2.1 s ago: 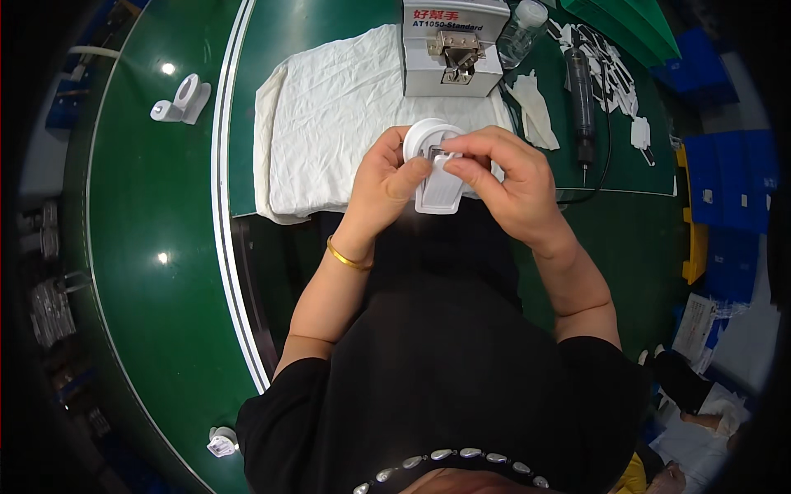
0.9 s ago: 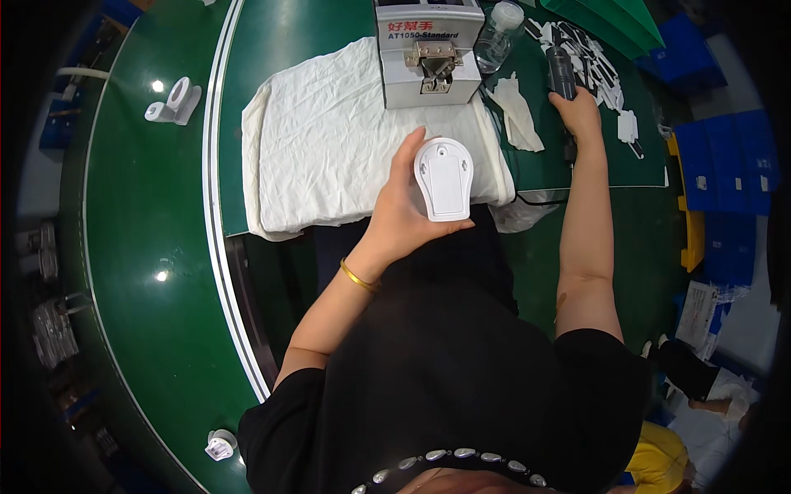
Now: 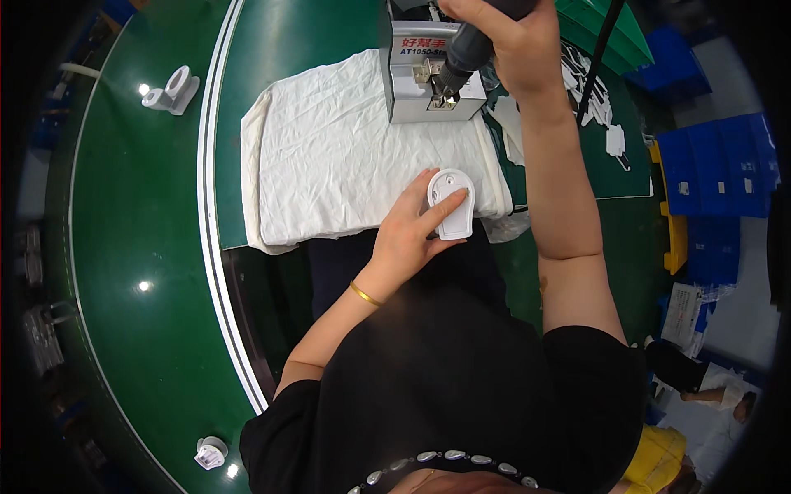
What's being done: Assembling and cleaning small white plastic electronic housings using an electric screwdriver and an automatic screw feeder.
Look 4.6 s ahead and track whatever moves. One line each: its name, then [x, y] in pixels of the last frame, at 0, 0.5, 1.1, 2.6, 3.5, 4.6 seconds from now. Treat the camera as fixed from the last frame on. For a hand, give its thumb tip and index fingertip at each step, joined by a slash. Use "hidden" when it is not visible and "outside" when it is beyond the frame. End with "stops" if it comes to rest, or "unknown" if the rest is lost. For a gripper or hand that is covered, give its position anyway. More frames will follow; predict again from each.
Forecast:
white plastic housing: [451, 203] [443, 204] [439, 203] [436, 192] [175, 141] [175, 141]
white plastic housing: [210, 453] [210, 453] [210, 453] [210, 453] [210, 453] [200, 285]
black electric screwdriver: [492, 19] [587, 140] [572, 135] [549, 114] stops
left hand: [454, 238]/[464, 193] [453, 237]/[463, 193] [453, 239]/[464, 194] [399, 192]/[384, 141] [158, 358]/[140, 344] [141, 260]/[153, 230]
right hand: [449, 5]/outside [496, 136]/[527, 87] [478, 141]/[499, 99] [444, 191]/[438, 149] [449, 183]/[440, 161] [577, 89]/[587, 71]

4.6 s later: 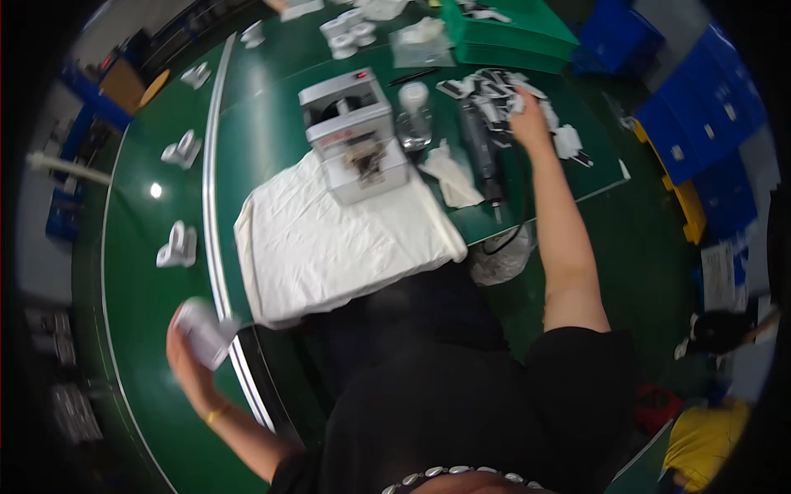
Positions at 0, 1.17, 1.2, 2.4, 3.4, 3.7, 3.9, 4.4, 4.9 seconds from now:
white plastic housing: [204, 332] [354, 260] [354, 259] [382, 251] [380, 254] [378, 253] [378, 250] [374, 254] [355, 256]
black electric screwdriver: [481, 151] [481, 151] [481, 151] [402, 87] [414, 97] [439, 161] [434, 161] [422, 174] [478, 114]
small white cover plate: [517, 103] [383, 267] [383, 266] [405, 259] [412, 263] [412, 264] [414, 262] [417, 264] [407, 258]
left hand: [172, 332]/[180, 311] [377, 261]/[356, 221] [378, 264]/[355, 220] [416, 285]/[404, 240] [423, 284]/[410, 244] [421, 283]/[410, 242] [423, 282]/[411, 241] [423, 286]/[411, 245] [410, 282]/[421, 257]
right hand: [515, 108]/[518, 87] [385, 251]/[384, 194] [384, 253]/[384, 194] [372, 87]/[384, 56] [356, 108]/[369, 76] [378, 183]/[382, 131] [377, 183]/[382, 135] [368, 204]/[373, 160] [450, 97]/[462, 98]

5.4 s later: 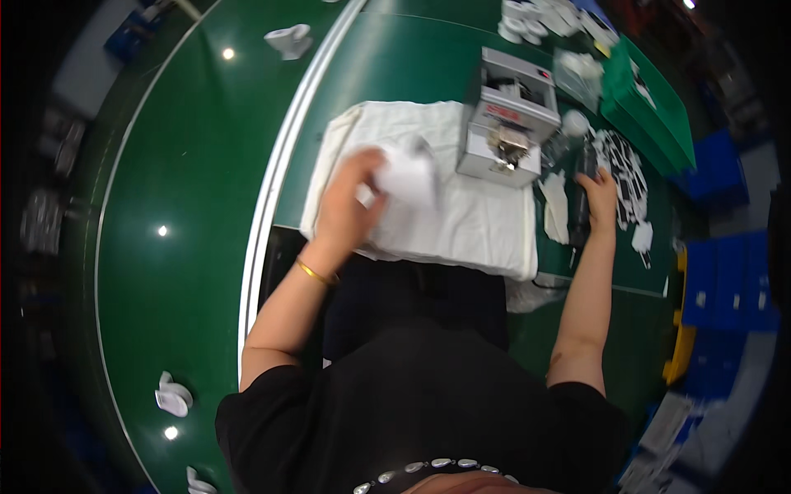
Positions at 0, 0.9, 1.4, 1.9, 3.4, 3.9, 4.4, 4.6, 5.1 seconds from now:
white plastic housing: [403, 174] [287, 87] stops
white plastic housing: [173, 395] [173, 395] [191, 379] [364, 176] [481, 225] [489, 228] [483, 252] [483, 254] [483, 258]
black electric screwdriver: [585, 188] [594, 189] [594, 189] [594, 189] [594, 189] [594, 189] [619, 187] [622, 136] [570, 92]
small white cover plate: hidden hidden hidden [635, 189] [484, 243] [495, 233] [485, 258] [484, 262] [483, 266]
left hand: [382, 195]/[380, 162] [162, 357]/[153, 359] [161, 359]/[165, 353] [298, 146]/[315, 128] [480, 223]/[475, 185] [502, 276]/[489, 184] [479, 286]/[498, 235] [474, 285]/[498, 248] [474, 286]/[496, 249]
right hand: [578, 174]/[583, 165] [620, 186]/[625, 178] [616, 185]/[623, 188] [631, 195]/[644, 180] [491, 230]/[514, 176] [537, 197]/[548, 165] [620, 172]/[612, 162] [624, 115]/[638, 103] [527, 87]/[561, 63]

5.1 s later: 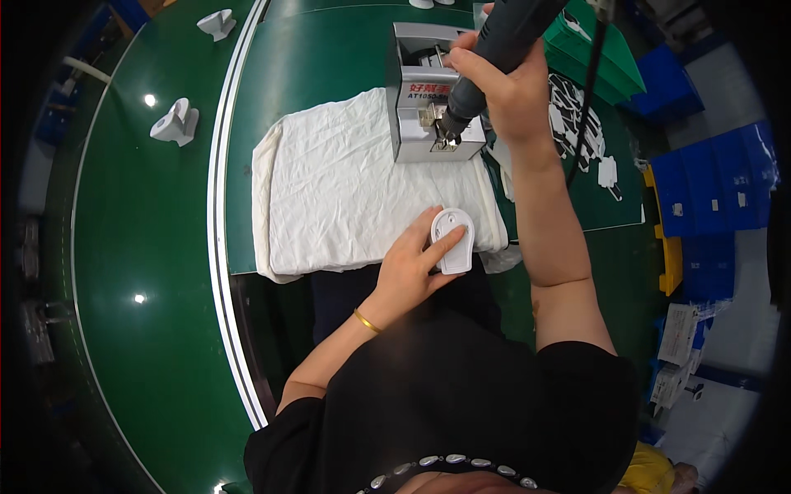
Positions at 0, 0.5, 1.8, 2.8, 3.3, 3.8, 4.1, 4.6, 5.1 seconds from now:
black electric screwdriver: [504, 43] [574, 164] [554, 175] [553, 130] [545, 139] stops
small white wiping rag: [503, 167] [503, 167] [503, 167] [503, 167] [510, 166] [484, 222] [481, 229] [477, 280] [493, 269]
left hand: [452, 270]/[464, 228] [454, 266]/[466, 225] [452, 268]/[462, 227] [459, 268]/[425, 198] stops
right hand: [455, 49]/[486, 15] [516, 159]/[536, 106] [468, 191]/[488, 147] [539, 113]/[542, 116] [505, 183]/[506, 161] [476, 245]/[476, 239] [477, 246]/[479, 241] [470, 266]/[467, 257] [484, 269]/[476, 263]

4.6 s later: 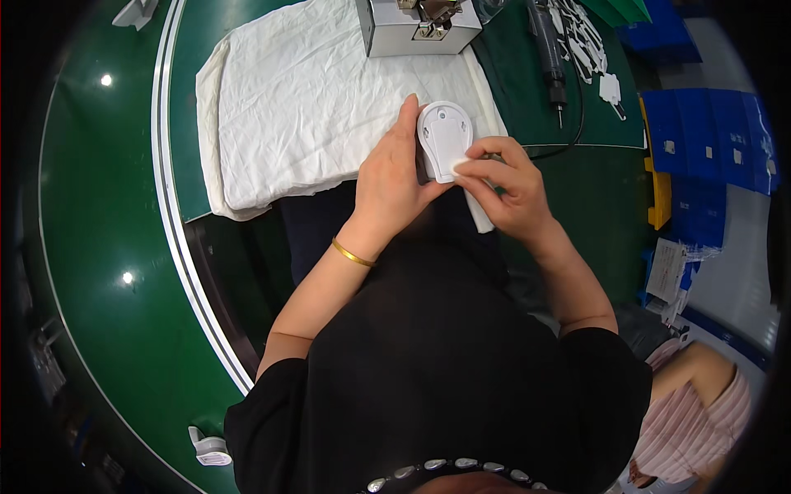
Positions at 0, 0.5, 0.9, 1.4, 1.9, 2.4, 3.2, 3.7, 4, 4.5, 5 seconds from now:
white plastic housing: [445, 141] [444, 139] [443, 129] [445, 138] [424, 121] [382, 157] [106, 155] stops
white plastic housing: [209, 447] [209, 447] [209, 447] [209, 447] [209, 447] [209, 447] [209, 447] [209, 447] [183, 409] [196, 408] [353, 111]
small white wiping rag: [475, 195] [493, 184] [461, 205] [485, 161] [501, 65] stops
small white cover plate: [446, 146] [446, 146] [443, 128] [444, 149] [418, 125] hidden hidden hidden hidden hidden hidden
small white cover plate: hidden hidden hidden hidden hidden hidden hidden hidden hidden [587, 53] [490, 87]
left hand: [448, 179]/[408, 96] [446, 175]/[408, 93] [441, 176]/[404, 95] [451, 180]/[406, 95] [441, 167]/[377, 85] [351, 171]/[349, 125] [136, 329]/[108, 348] [165, 390]/[163, 394] [151, 367]/[160, 393] [170, 369]/[169, 376] [286, 91]/[294, 62]
right hand: [464, 179]/[461, 168] [482, 183]/[472, 174] [449, 170]/[437, 160] [477, 128]/[470, 120] [510, 57]/[519, 36] [405, 171]/[385, 112] [420, 150]/[403, 124] [392, 166]/[375, 144] [572, 52]/[571, 48] [582, 50]/[585, 52] [499, 80]/[503, 43]

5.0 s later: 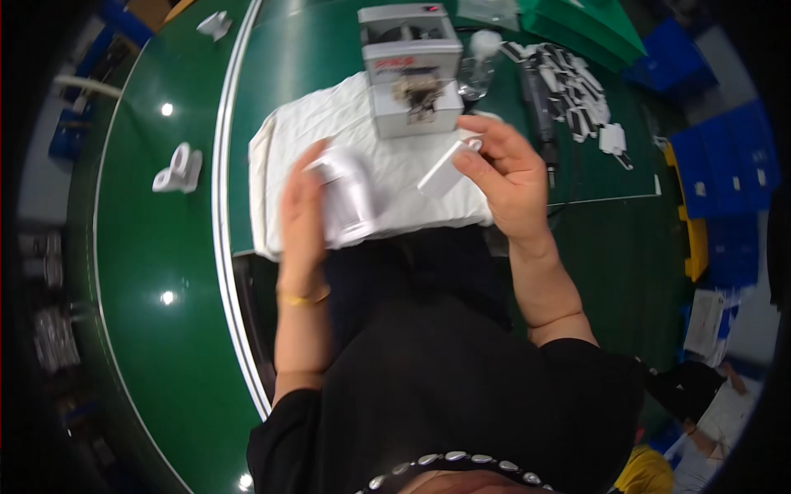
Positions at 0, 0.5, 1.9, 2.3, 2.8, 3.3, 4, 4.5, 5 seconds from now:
white plastic housing: [344, 195] [398, 196] [434, 212] [435, 215] [441, 214] [444, 214] [448, 215] [445, 213] [424, 206]
black electric screwdriver: [538, 114] [538, 114] [567, 85] [423, 34] [428, 31] [452, 138] [442, 140] [459, 124] [526, 107]
small white cover plate: [447, 168] [396, 212] [434, 218] [432, 222] [435, 221] [437, 223] [439, 224] [439, 223] [426, 214]
left hand: [305, 177]/[315, 151] [359, 166]/[375, 153] [436, 249]/[436, 195] [443, 248]/[433, 196] [443, 247]/[436, 198] [442, 247]/[439, 201] [443, 248]/[440, 203] [443, 246]/[439, 203] [422, 246]/[445, 227]
right hand: [454, 161]/[456, 128] [405, 198]/[398, 167] [561, 75]/[555, 60] [421, 38]/[433, 16] [397, 21]/outside [423, 148]/[445, 94] [412, 153]/[430, 105] [425, 144]/[437, 95] [511, 107]/[518, 99]

